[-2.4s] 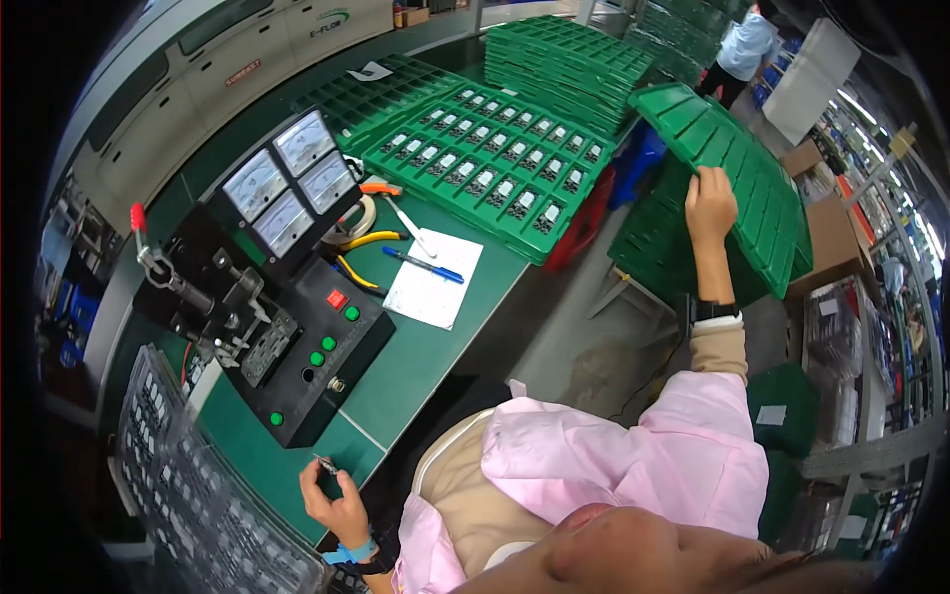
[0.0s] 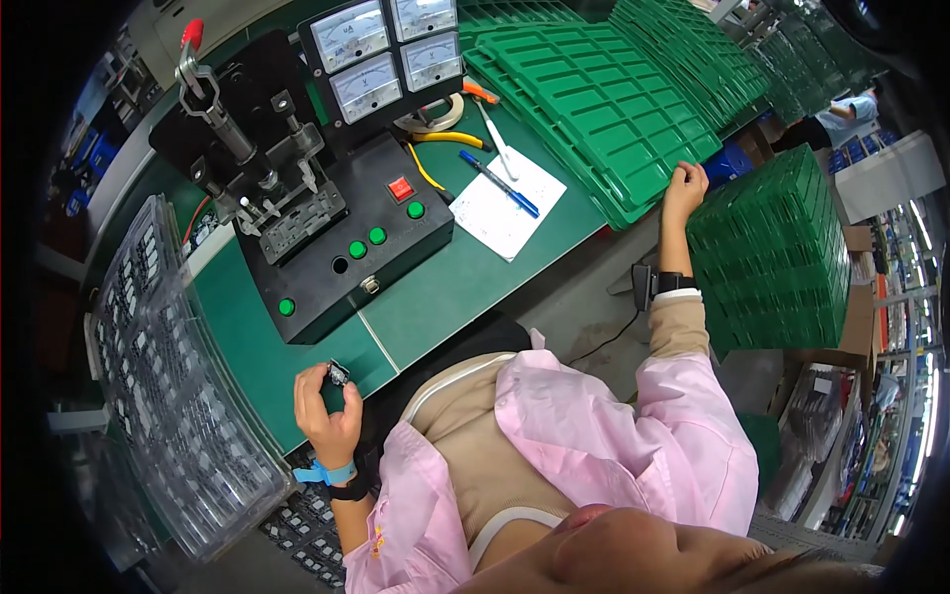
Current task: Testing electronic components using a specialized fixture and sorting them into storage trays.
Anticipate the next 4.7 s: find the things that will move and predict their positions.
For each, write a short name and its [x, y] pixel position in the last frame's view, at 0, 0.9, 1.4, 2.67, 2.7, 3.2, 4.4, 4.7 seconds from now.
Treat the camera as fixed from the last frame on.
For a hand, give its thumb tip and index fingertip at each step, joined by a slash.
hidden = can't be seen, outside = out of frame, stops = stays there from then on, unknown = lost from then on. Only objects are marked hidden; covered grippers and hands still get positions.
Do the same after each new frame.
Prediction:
small black circuit board: hidden [378, 355] [375, 341] [297, 225] [292, 223] [290, 230] [307, 234] [300, 222]
right hand: [682, 175]/[689, 166] [460, 334]/[438, 301] [409, 331]/[375, 326] [324, 224]/[304, 215] [323, 222]/[303, 213] [329, 220]/[298, 219] [340, 229]/[310, 220] [346, 211]/[314, 212]

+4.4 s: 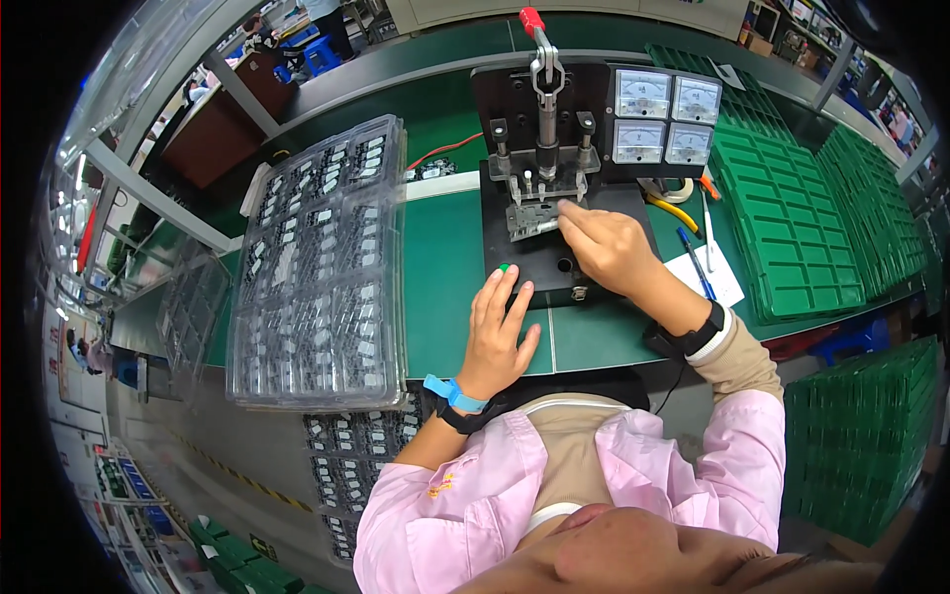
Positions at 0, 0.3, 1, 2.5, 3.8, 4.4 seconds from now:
right hand: [573, 237]/[555, 217] [581, 226]/[558, 212] [575, 234]/[553, 215] [568, 307]/[578, 260] [547, 147]/[540, 74] [553, 18]/[558, 1]

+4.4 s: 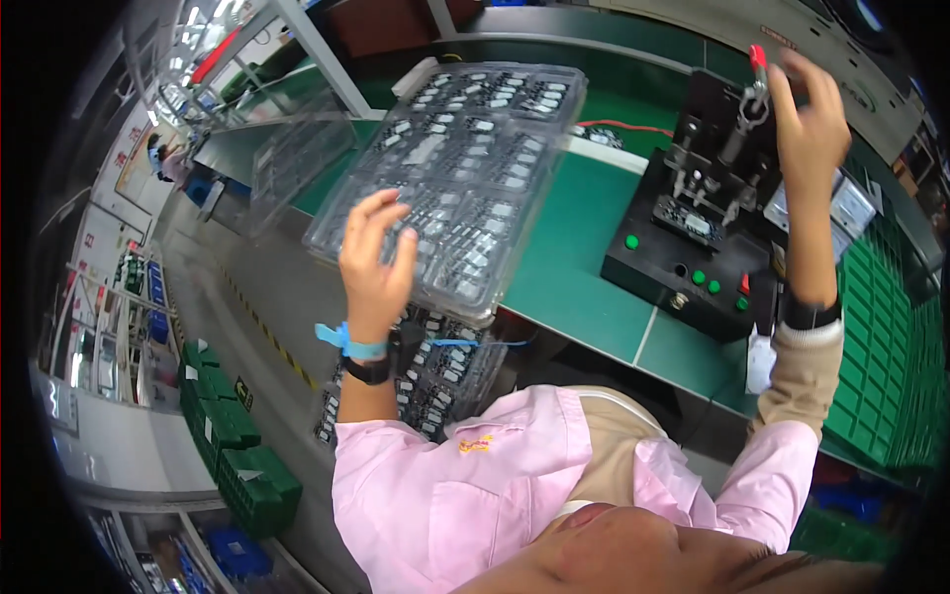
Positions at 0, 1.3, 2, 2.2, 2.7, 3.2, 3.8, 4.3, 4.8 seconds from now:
small black circuit board: [690, 223] [836, 418] stops
small black circuit board: hidden [460, 234] [674, 224] [679, 216] [690, 225] stops
left hand: [411, 230]/[409, 206] [443, 247]/[465, 210] [632, 294]/[646, 251] [628, 296]/[646, 254] [625, 293]/[646, 256] [623, 289]/[646, 253] [610, 281]/[631, 237] [614, 287]/[629, 233] [613, 295]/[644, 256]
right hand: [778, 69]/[784, 57] [843, 430]/[848, 412] [690, 242]/[687, 217] [689, 240]/[685, 214] [762, 112]/[799, 88] [728, 308]/[748, 280] [664, 314]/[694, 279] [698, 266]/[719, 226] [687, 238]/[692, 201]

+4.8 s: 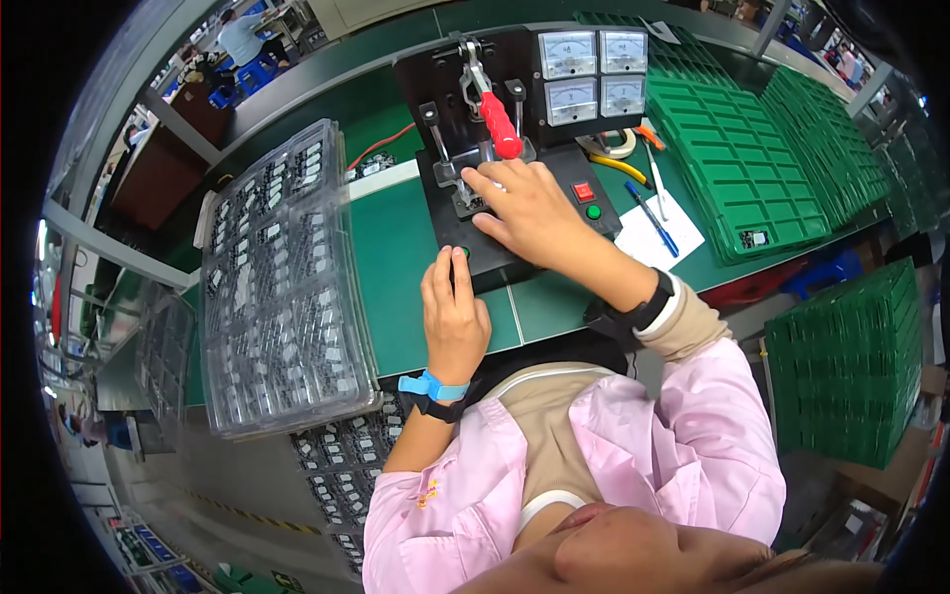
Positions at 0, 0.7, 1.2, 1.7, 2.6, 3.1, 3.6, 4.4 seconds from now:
small black circuit board: [482, 193] [492, 188] [697, 170] [739, 218] stops
small black circuit board: hidden hidden hidden [209, 263] [483, 192] [495, 192] stops
left hand: [462, 298]/[460, 248] [238, 377]/[219, 364] [226, 283]/[226, 263] [209, 278]/[204, 265] [494, 298]/[485, 252] [493, 299]/[486, 256] unknown
right hand: [486, 205]/[466, 171] [531, 194]/[503, 179] [717, 189]/[707, 169] [755, 226]/[749, 210] [508, 197]/[486, 184] [499, 60]/[495, 26] [586, 216]/[591, 172] [553, 225]/[553, 179]

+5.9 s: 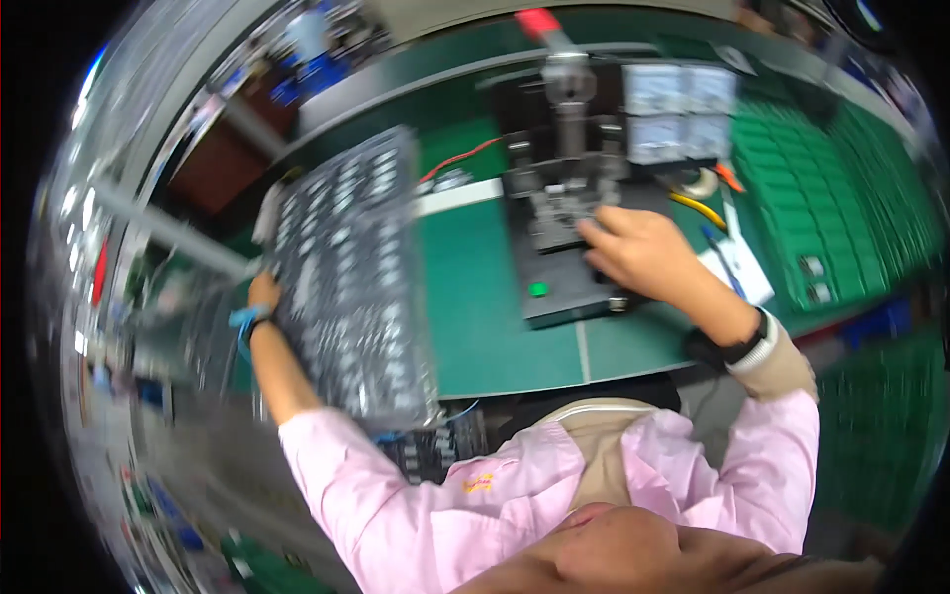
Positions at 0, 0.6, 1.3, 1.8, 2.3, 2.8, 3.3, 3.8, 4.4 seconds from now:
small black circuit board: [588, 238] [803, 250] stops
small black circuit board: hidden [236, 304] [565, 233] [567, 228] [576, 232] stops
red-handled toggle clamp lever: [537, 24] [537, 24] [537, 24] [537, 24] [593, 154] [604, 176] stops
left hand: [277, 283]/[272, 278] [241, 330]/[228, 301] [559, 332]/[548, 281] [561, 334]/[558, 289] [560, 333]/[558, 291] [555, 333]/[553, 291] [532, 329]/[538, 281] [534, 327]/[541, 279] [401, 415]/[388, 394]
right hand: [604, 250]/[586, 225] [813, 258]/[807, 240] [592, 245]/[570, 231] [609, 245]/[581, 231] [630, 206]/[559, 154] [645, 283]/[651, 240] [641, 279]/[654, 232] [576, 242]/[560, 201] [579, 138]/[562, 108]

